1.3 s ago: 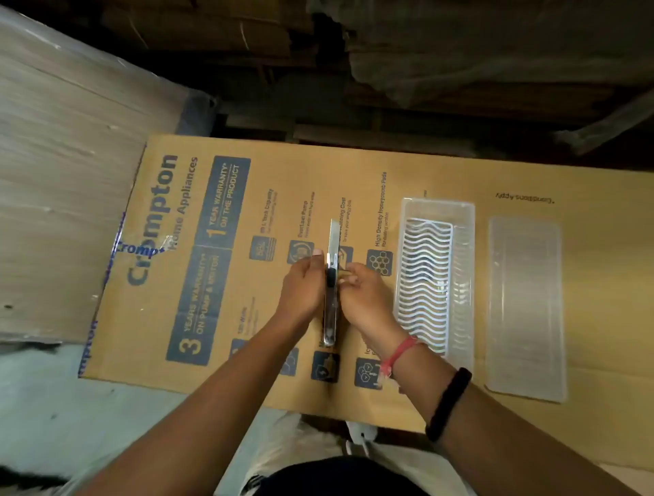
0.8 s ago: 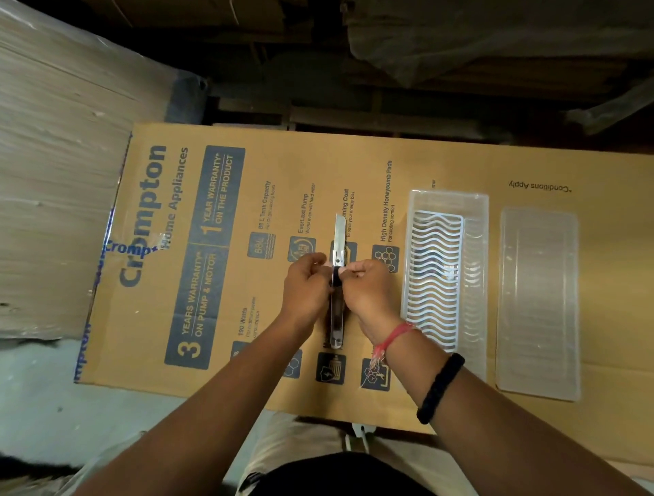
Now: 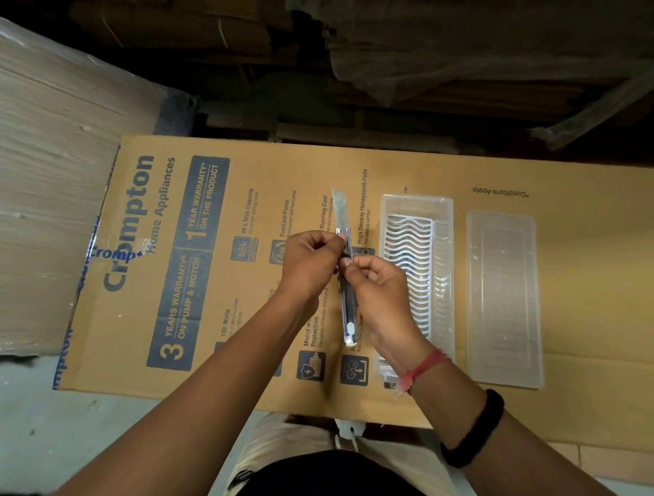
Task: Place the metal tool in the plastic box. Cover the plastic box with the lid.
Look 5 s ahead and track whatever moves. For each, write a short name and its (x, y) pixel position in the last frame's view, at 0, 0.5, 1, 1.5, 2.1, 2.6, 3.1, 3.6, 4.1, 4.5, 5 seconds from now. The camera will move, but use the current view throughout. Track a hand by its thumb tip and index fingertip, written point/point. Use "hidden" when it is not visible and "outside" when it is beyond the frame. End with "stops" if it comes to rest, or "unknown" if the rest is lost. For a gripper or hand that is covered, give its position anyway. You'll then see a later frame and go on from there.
metal utility knife: (347, 286) (383, 279) (408, 297) (421, 293) (406, 286) (401, 281) (404, 287) stops
translucent plastic lid: (504, 297) (504, 297) (504, 297) (504, 297) (504, 297) (504, 297) (504, 297) (505, 296) (494, 285) (422, 289) (414, 287)
left hand: (342, 238)/(344, 251) (382, 231)/(390, 249) (412, 283)/(428, 266) (421, 290)/(429, 276) (385, 278)/(391, 253) (375, 281)/(376, 259) (393, 290)/(379, 277) (390, 288)/(379, 278) (387, 274)/(379, 289) (377, 261)/(381, 285) (385, 277)/(378, 283)
right hand: (343, 262)/(341, 262) (383, 311)/(389, 284) (410, 326)/(419, 297) (414, 318)/(431, 334) (416, 301)/(416, 308) (403, 299)/(408, 293) (509, 293)/(515, 290) (469, 317)/(504, 296) (455, 300)/(495, 270) (379, 302)/(423, 272) (386, 308)/(441, 268)

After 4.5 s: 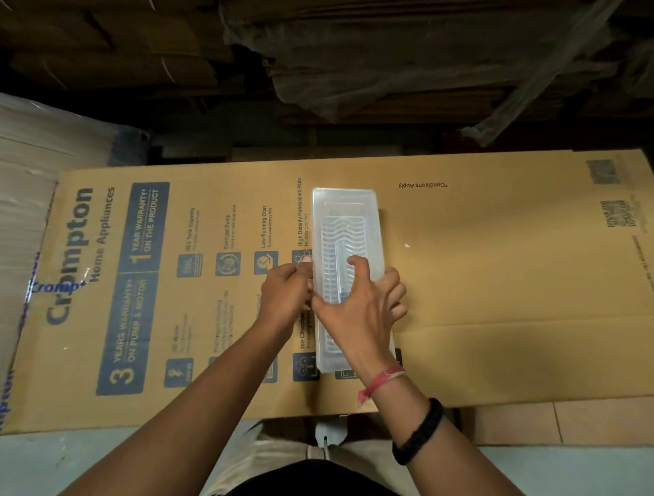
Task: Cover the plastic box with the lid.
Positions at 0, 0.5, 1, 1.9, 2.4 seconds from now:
left hand: (307, 256)/(317, 279) (320, 271)/(314, 278) (330, 275)/(319, 285) (301, 212)/(301, 237) (318, 175)/(312, 195)
right hand: (310, 292)/(349, 260) (319, 298)/(364, 254) (385, 349)/(385, 346) (395, 220)/(392, 226) (373, 183)/(382, 190)

